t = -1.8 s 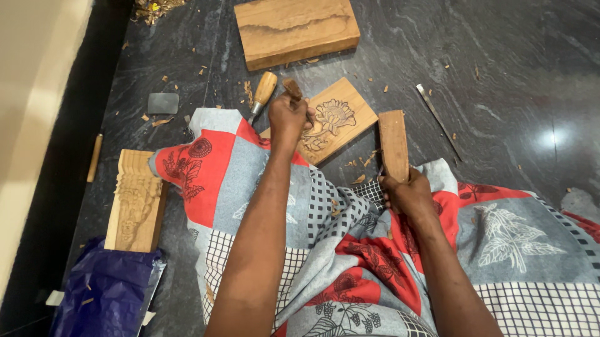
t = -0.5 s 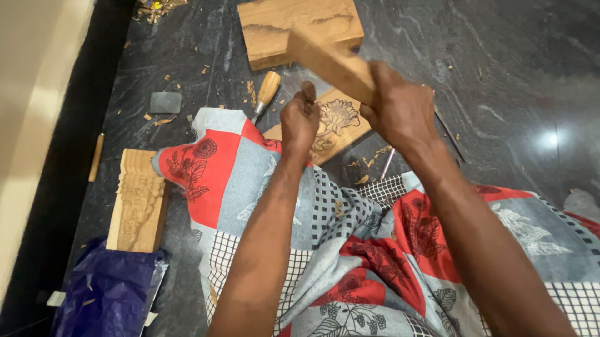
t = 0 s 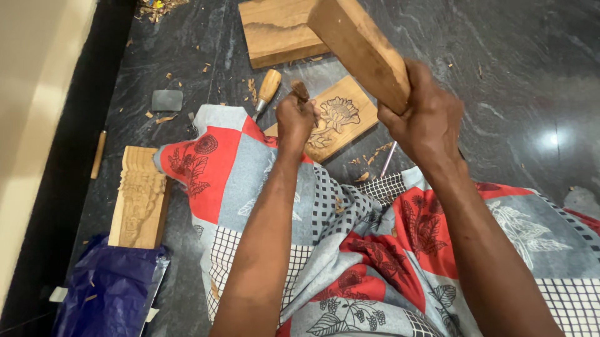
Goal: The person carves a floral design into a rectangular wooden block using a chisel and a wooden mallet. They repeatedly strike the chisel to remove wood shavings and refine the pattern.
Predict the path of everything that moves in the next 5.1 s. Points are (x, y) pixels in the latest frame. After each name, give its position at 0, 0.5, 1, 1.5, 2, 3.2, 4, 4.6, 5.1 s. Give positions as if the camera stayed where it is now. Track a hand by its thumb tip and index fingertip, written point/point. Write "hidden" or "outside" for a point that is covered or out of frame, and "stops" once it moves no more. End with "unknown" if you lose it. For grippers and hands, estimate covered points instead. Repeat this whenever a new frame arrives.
wooden mallet: (364, 51) (358, 55) (385, 54) (386, 56) (374, 41) (384, 39) (391, 45) (395, 51) (407, 47)
right hand: (382, 100)/(403, 61) (376, 106)/(397, 73) (395, 104)/(419, 76) (395, 107)/(419, 80) (380, 90)/(405, 58) (397, 88)/(419, 56) (399, 93)/(421, 67) (404, 96)/(424, 72) (406, 88)/(429, 61)

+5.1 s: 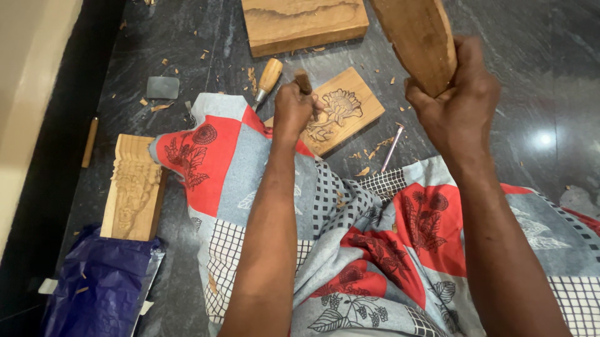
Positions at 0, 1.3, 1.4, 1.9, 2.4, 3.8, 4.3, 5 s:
wooden mallet: (418, 36) (414, 36) (414, 36) (368, 43) (396, 45) (429, 23) (375, 57) (392, 71)
dark-handled chisel: (306, 90) (303, 89) (305, 89) (303, 88) (296, 89) (319, 90) (297, 82) (305, 88)
left hand: (314, 93)/(315, 95) (308, 95)/(311, 96) (311, 95)/(313, 94) (302, 95)/(309, 96) (304, 94)/(307, 93) (318, 97)/(321, 95) (299, 87)/(304, 87) (310, 93)/(312, 95)
right hand: (415, 79)/(441, 50) (418, 81)/(442, 58) (417, 82)/(441, 57) (393, 96)/(408, 62) (407, 96)/(431, 70) (401, 65)/(434, 38) (394, 106)/(409, 79) (405, 118)/(424, 97)

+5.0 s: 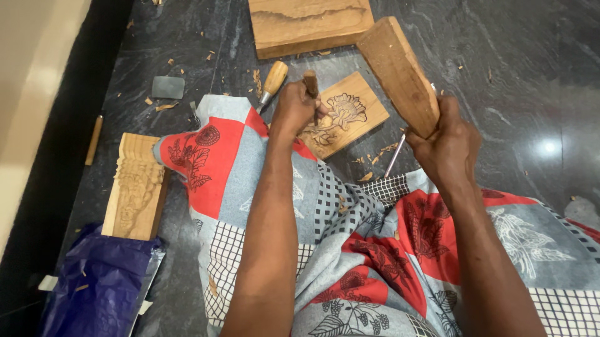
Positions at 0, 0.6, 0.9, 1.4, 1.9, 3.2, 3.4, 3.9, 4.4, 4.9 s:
wooden mallet: (401, 79) (403, 54) (360, 68) (401, 141) (395, 153) (428, 70) (366, 99) (432, 90) (432, 85) (432, 84)
dark-handled chisel: (312, 92) (323, 97) (323, 97) (304, 84) (303, 103) (325, 115) (324, 116) (310, 109) (311, 107) (325, 113)
left hand: (317, 97)/(319, 99) (317, 103)/(325, 106) (315, 105)/(325, 107) (318, 94)/(310, 82) (313, 105)/(307, 104) (327, 111)/(325, 107) (323, 114)/(325, 109) (319, 111)/(317, 109) (319, 110)/(318, 106) (326, 110)/(328, 107)
right hand: (413, 127)/(434, 106) (408, 105)/(431, 82) (386, 115)/(400, 83) (404, 186)/(419, 168) (398, 194)/(413, 175) (412, 125)/(456, 111) (389, 142)/(403, 122) (415, 143)/(452, 132) (413, 143)/(454, 132) (413, 141)/(455, 126)

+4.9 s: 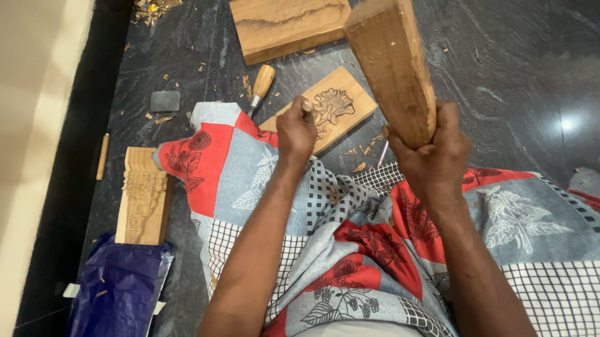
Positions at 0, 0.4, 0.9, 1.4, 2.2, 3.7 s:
wooden mallet: (396, 71) (354, 108) (374, 103) (380, 93) (385, 94) (400, 82)
dark-handled chisel: (307, 112) (311, 117) (299, 109) (303, 107) (303, 106) (321, 111)
left hand: (308, 109)/(308, 107) (309, 116)/(311, 111) (305, 110)/(305, 110) (313, 109)/(307, 105) (311, 110)/(308, 109) (324, 111)/(321, 107)
right hand: (386, 129)/(424, 110) (375, 144)/(389, 125) (389, 144)/(409, 127) (391, 139)/(417, 119) (394, 138)/(420, 122) (401, 133)/(433, 117)

